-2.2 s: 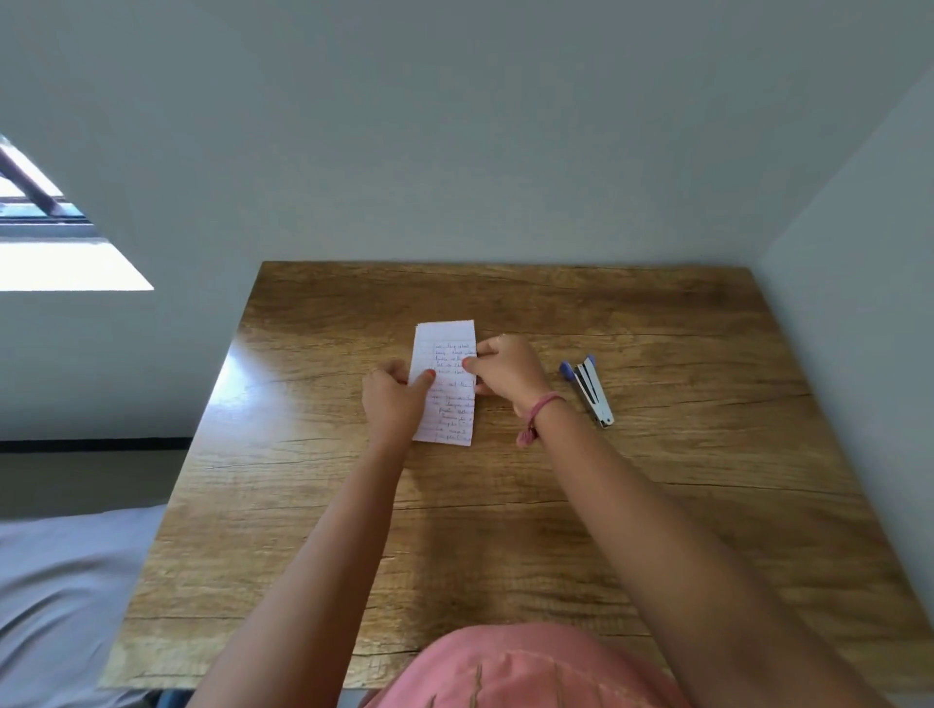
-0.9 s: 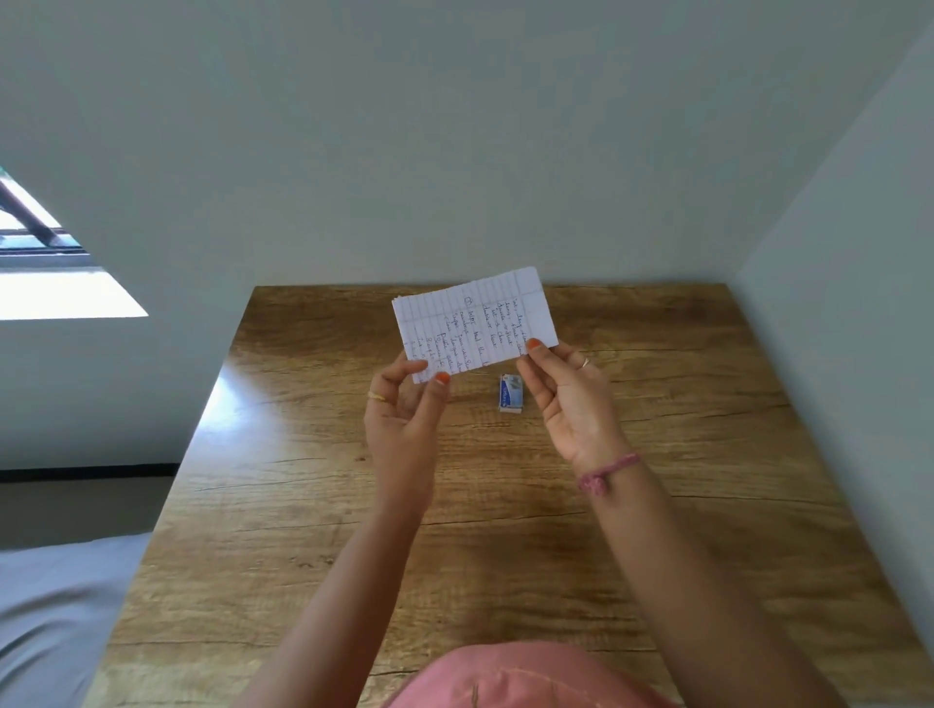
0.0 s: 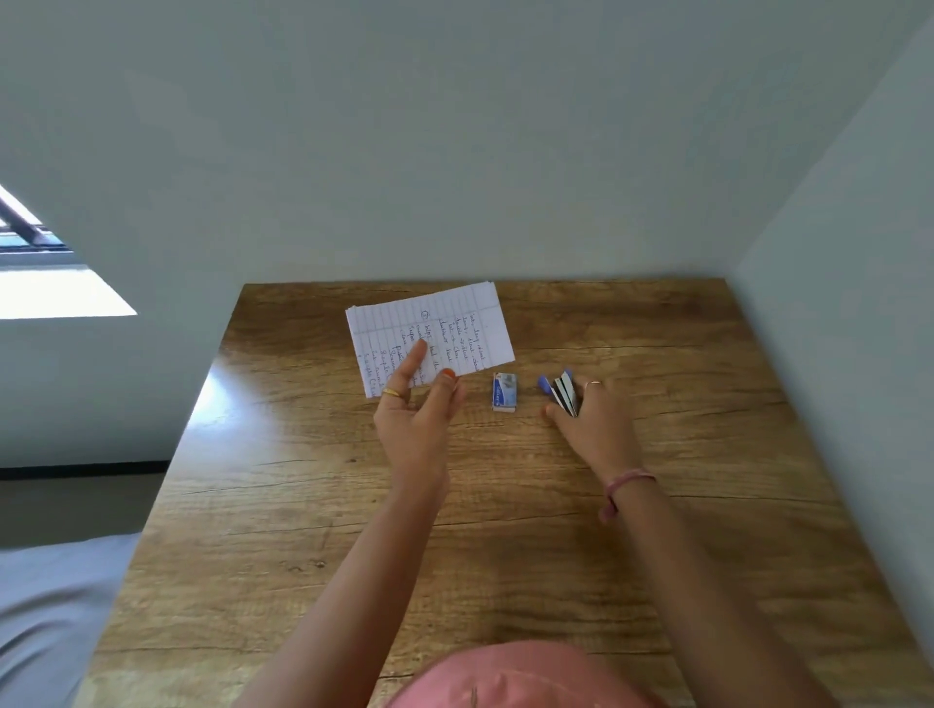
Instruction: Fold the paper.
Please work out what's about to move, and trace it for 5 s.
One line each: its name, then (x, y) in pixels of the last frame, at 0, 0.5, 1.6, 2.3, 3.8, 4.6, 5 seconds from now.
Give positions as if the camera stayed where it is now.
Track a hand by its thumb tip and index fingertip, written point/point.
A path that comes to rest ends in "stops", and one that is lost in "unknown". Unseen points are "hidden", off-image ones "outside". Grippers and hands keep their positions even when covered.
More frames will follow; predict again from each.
lined paper with handwriting: (429, 337) (422, 340) (441, 328) (457, 335) (441, 329) (474, 314) (490, 312)
small blue and silver stapler: (563, 394) (565, 393) (498, 406) (507, 406) (511, 404) (527, 420) (520, 421)
left hand: (453, 375)/(427, 343) (452, 369)/(416, 339) (472, 360)/(442, 327) (487, 375)/(462, 336) (460, 349)/(470, 323) (480, 364)/(480, 337) (482, 356)/(489, 331)
right hand: (544, 403)/(574, 375) (554, 385)/(539, 377) (497, 394)/(483, 369) (505, 381)/(491, 373) (511, 379)/(489, 367) (520, 388)/(498, 383) (513, 394)/(495, 379)

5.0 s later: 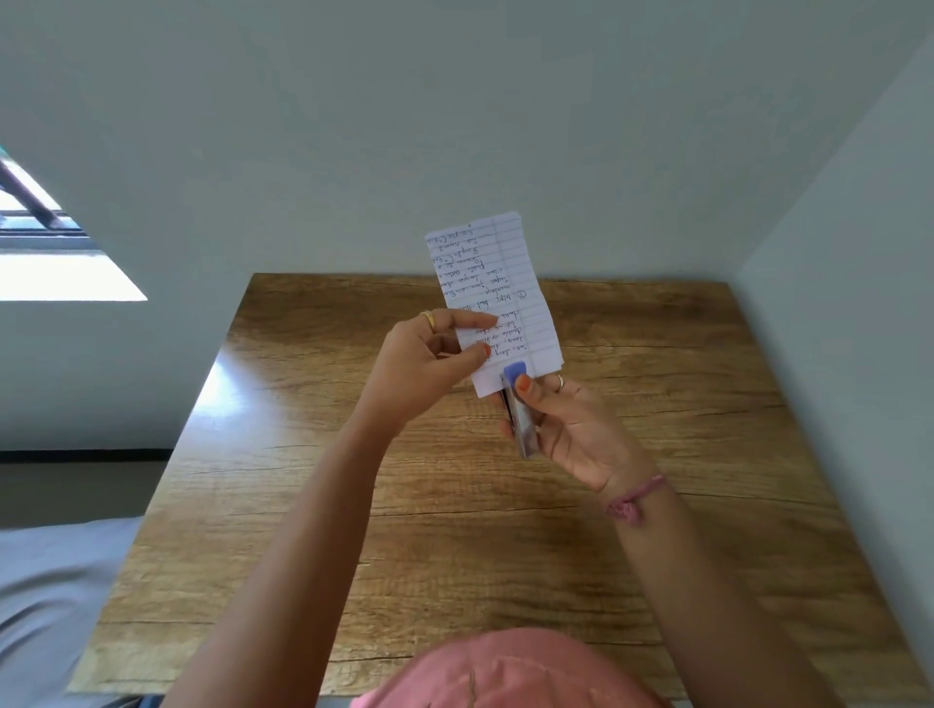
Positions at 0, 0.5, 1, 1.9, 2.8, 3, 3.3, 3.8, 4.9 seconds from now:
lined paper with handwriting: (495, 304) (491, 295) (495, 298) (461, 309) (497, 341) (498, 346) (501, 356) (512, 366) (515, 391)
small blue and silver stapler: (521, 409) (511, 407) (513, 409) (586, 387) (586, 397) stops
left hand: (485, 346)/(494, 322) (528, 377)/(520, 354) (527, 371)/(520, 358) (454, 334)/(465, 321) (477, 351)/(479, 334) (474, 350)/(482, 339) (472, 357)/(487, 344) (454, 333)/(484, 323) (495, 351)/(492, 356)
right hand: (515, 384)/(498, 369) (507, 377)/(489, 361) (508, 378)/(492, 364) (563, 382)/(583, 364) (522, 355)/(514, 337) (522, 358)/(512, 336) (527, 357)/(512, 337) (549, 339)/(529, 348) (488, 350)/(491, 349)

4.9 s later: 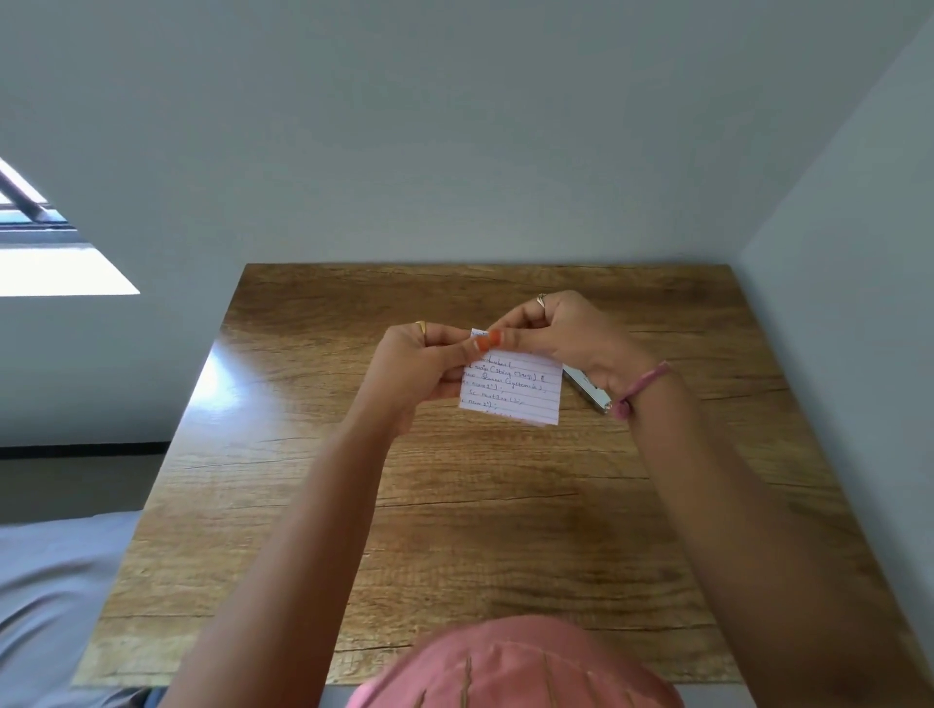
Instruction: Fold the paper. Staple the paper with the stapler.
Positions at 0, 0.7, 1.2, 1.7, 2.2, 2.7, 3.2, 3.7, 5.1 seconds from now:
lined paper with handwriting: (512, 380) (496, 373) (413, 348) (494, 365) (509, 307) (493, 317) (479, 308) (501, 301) (515, 305)
small blue and silver stapler: (585, 385) (585, 385) (585, 385) (585, 385) (585, 385) (585, 385) (574, 363) (535, 366) (533, 367)
left hand: (491, 339)/(489, 344) (466, 310)/(469, 331) (384, 284)/(391, 299) (454, 287)/(461, 294) (514, 356)/(516, 331) (501, 359)/(490, 310) (466, 334)/(475, 304) (483, 326)/(494, 294) (549, 348)/(534, 322)
right hand: (484, 339)/(487, 337) (503, 345)/(503, 341) (561, 377)/(557, 374) (515, 361)/(511, 351) (520, 334)/(513, 334) (577, 322)/(579, 321) (568, 366)/(563, 359) (544, 334)/(502, 351) (521, 341)/(505, 346)

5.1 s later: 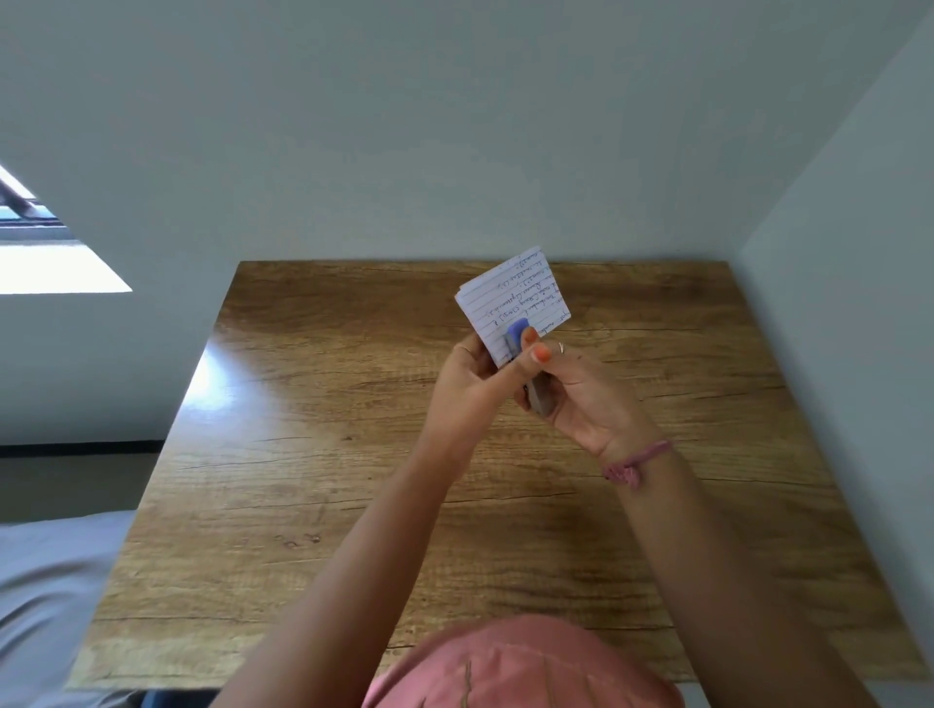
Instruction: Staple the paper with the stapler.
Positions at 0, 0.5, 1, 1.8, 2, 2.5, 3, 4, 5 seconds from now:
lined paper with handwriting: (512, 304) (508, 295) (513, 297) (499, 305) (500, 305) (488, 307) (490, 305) (482, 306) (443, 350)
small blue and silver stapler: (530, 368) (524, 364) (526, 361) (551, 352) (550, 355) (537, 356) (532, 358) (535, 355) (575, 358)
left hand: (547, 348)/(531, 321) (528, 337)/(526, 322) (489, 319)/(514, 308) (466, 325)/(487, 315) (467, 324)/(487, 316) (553, 348)/(537, 325) (544, 331)/(532, 316) (499, 342)/(496, 332) (450, 374)/(442, 370)
right hand: (518, 340)/(502, 345) (505, 332)/(491, 332) (518, 327)/(494, 336) (550, 317)/(519, 326) (546, 320)/(519, 325) (528, 322)/(506, 324) (520, 324)/(501, 323) (536, 318)/(502, 327) (562, 356)/(586, 338)

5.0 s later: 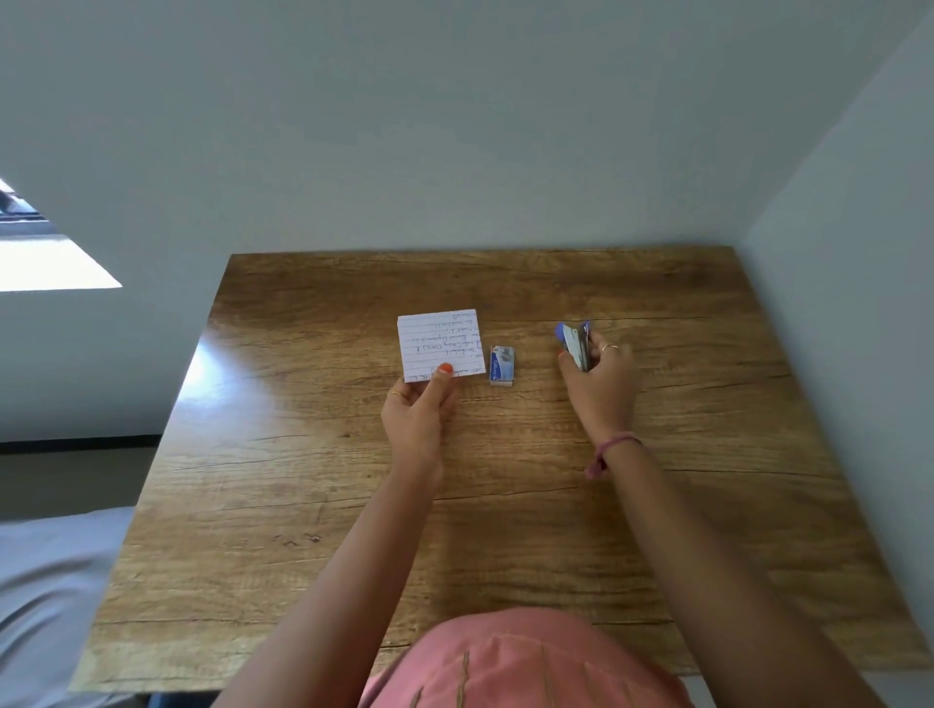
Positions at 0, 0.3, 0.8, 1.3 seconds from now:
lined paper with handwriting: (441, 345) (439, 353) (417, 351) (423, 356)
left hand: (448, 369)/(440, 365) (445, 375)/(434, 369) (422, 367)/(383, 351) (422, 370)/(382, 356)
right hand: (563, 348)/(587, 328) (549, 350)/(581, 333) (536, 403)/(594, 371) (534, 400)/(588, 368)

